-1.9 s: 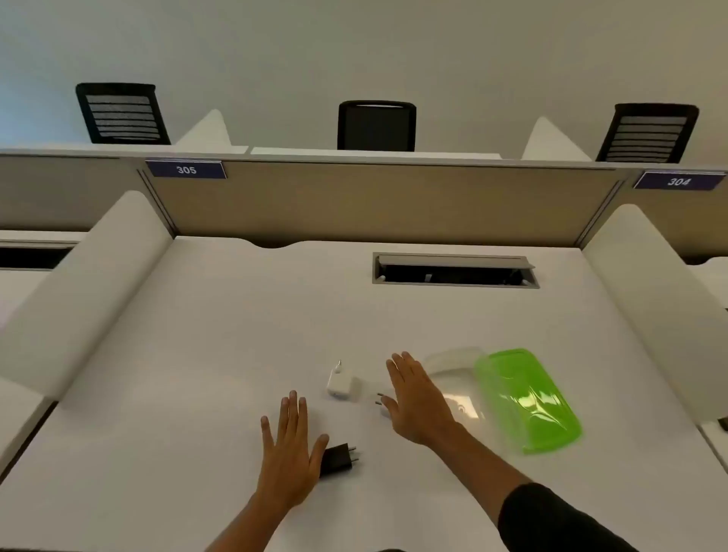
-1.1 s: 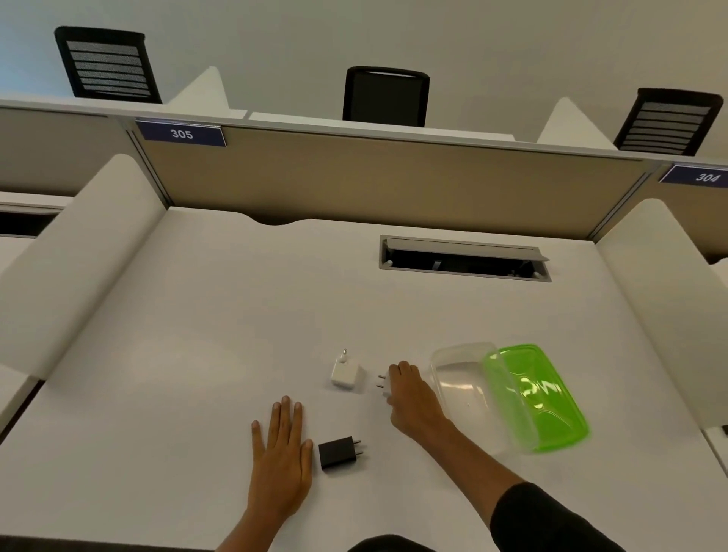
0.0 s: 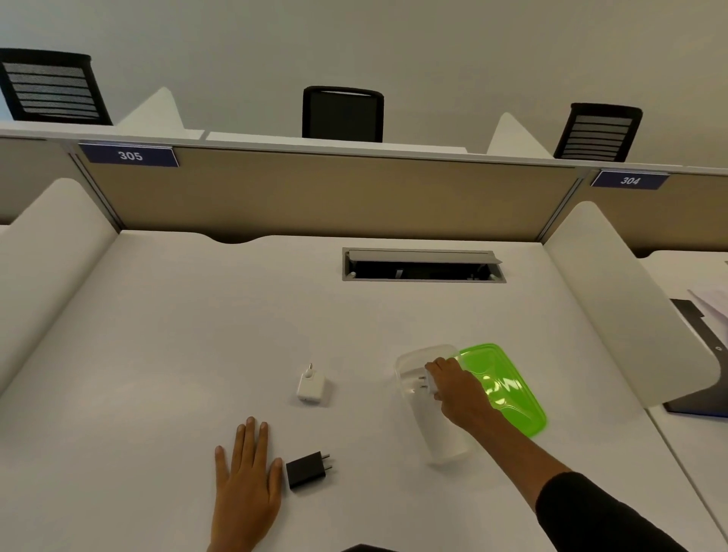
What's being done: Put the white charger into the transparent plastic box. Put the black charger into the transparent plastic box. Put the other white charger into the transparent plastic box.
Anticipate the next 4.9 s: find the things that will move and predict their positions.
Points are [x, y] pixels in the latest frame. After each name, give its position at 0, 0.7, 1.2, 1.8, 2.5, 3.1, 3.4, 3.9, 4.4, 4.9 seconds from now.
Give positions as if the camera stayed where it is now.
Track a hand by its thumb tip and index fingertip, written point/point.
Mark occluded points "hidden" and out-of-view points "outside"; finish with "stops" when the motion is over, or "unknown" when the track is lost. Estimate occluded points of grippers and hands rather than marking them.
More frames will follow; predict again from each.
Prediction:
black charger: [306, 470] [306, 470] [306, 470] [301, 473] [374, 387] [430, 410] stops
right hand: [447, 407]/[433, 381] [444, 405]/[424, 378] [381, 385]/[379, 376] [317, 490]/[303, 460] [371, 402]/[374, 378] [435, 430]/[429, 407] [440, 423]/[428, 400] [415, 382]/[415, 366] [342, 397]/[308, 372] [339, 402]/[315, 386]

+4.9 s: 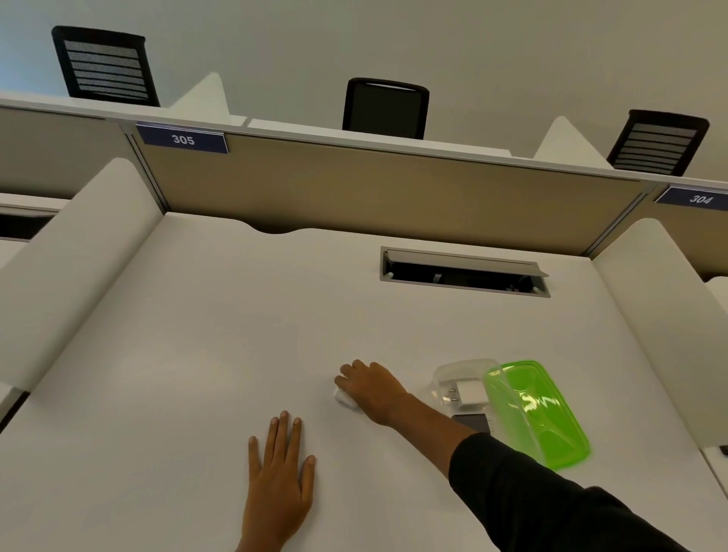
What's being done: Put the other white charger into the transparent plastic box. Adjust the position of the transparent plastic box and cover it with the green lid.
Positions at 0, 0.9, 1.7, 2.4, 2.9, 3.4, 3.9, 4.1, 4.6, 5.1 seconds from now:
white rounded charger: [345, 394] [466, 368] [491, 458] [494, 482] [496, 487] [580, 524] stops
transparent plastic box: [483, 411] [483, 411] [483, 411] [483, 411] [483, 411] [483, 411] [483, 411] [484, 423] [485, 423] [446, 416]
left hand: [309, 458]/[295, 422] [308, 457]/[295, 424] [307, 458]/[293, 423] [307, 458]/[293, 423] [307, 458]/[293, 423] [323, 445]/[306, 421] [432, 394]/[418, 375] [443, 392]/[429, 373] [444, 401]/[429, 377] [412, 424]/[390, 397]
right hand: [373, 406]/[349, 387] [447, 382]/[463, 356] [472, 462]/[492, 438] [484, 476]/[492, 453] [480, 471]/[488, 454] [481, 433]/[498, 425] [521, 456]/[534, 434] [529, 459]/[537, 443] [533, 459]/[528, 447] [504, 421]/[492, 410]

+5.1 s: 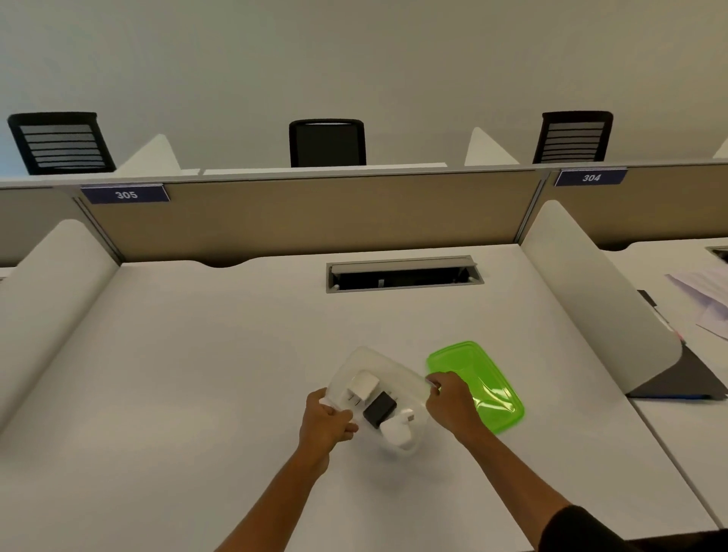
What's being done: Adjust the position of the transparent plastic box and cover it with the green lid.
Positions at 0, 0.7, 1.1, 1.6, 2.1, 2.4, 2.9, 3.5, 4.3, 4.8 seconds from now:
transparent plastic box: [380, 398] [354, 399] [354, 397] [354, 397] [354, 397] [354, 397] [354, 397] [354, 401] stops
green plastic lid: [477, 386] [477, 386] [477, 386] [477, 384] [442, 314] [394, 335] [370, 386] [360, 391] stops
left hand: [351, 411]/[331, 391] [323, 429]/[306, 426] [317, 426]/[305, 420] [310, 424]/[304, 423] [295, 412]/[290, 412] [296, 413]/[293, 404] [299, 424]/[299, 412] [304, 415]/[302, 410] [313, 417]/[302, 408] [314, 421]/[306, 410]
right hand: [437, 395]/[427, 388] [399, 366]/[393, 350] [438, 408]/[448, 394] [457, 408]/[458, 401] [459, 333]/[461, 324] [418, 313]/[416, 306] [386, 352]/[384, 349] [374, 356]/[369, 353] [380, 352]/[386, 348] [391, 353]/[391, 362]

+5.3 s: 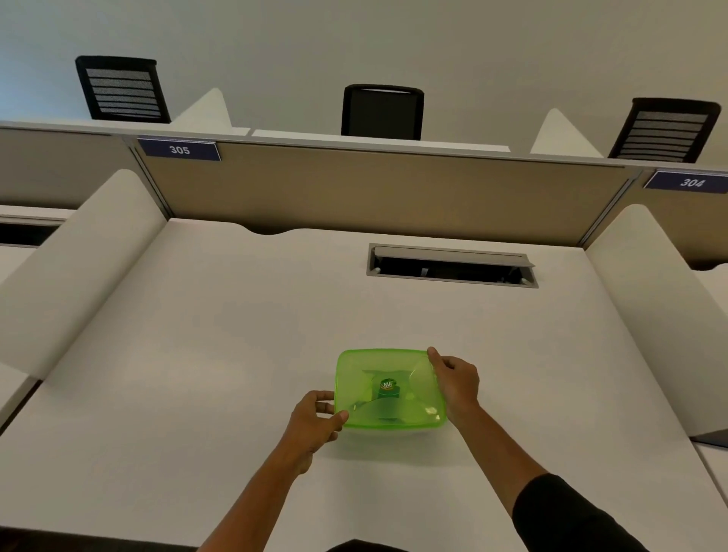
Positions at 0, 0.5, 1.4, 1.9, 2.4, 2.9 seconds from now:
transparent plastic box: [389, 397] [389, 397] [389, 397] [389, 396] [395, 360] [398, 313]
green plastic lid: [389, 388] [389, 388] [389, 388] [389, 388] [395, 351] [399, 305]
left hand: [346, 415]/[336, 399] [346, 414]/[338, 395] [346, 417]/[339, 391] [345, 415]/[341, 384] [352, 373]/[350, 349] [358, 320]/[356, 304]
right hand: [432, 351]/[433, 372] [437, 413]/[442, 416] [436, 412]/[440, 416] [436, 411]/[441, 407] [440, 378]/[444, 372] [438, 330]/[442, 326]

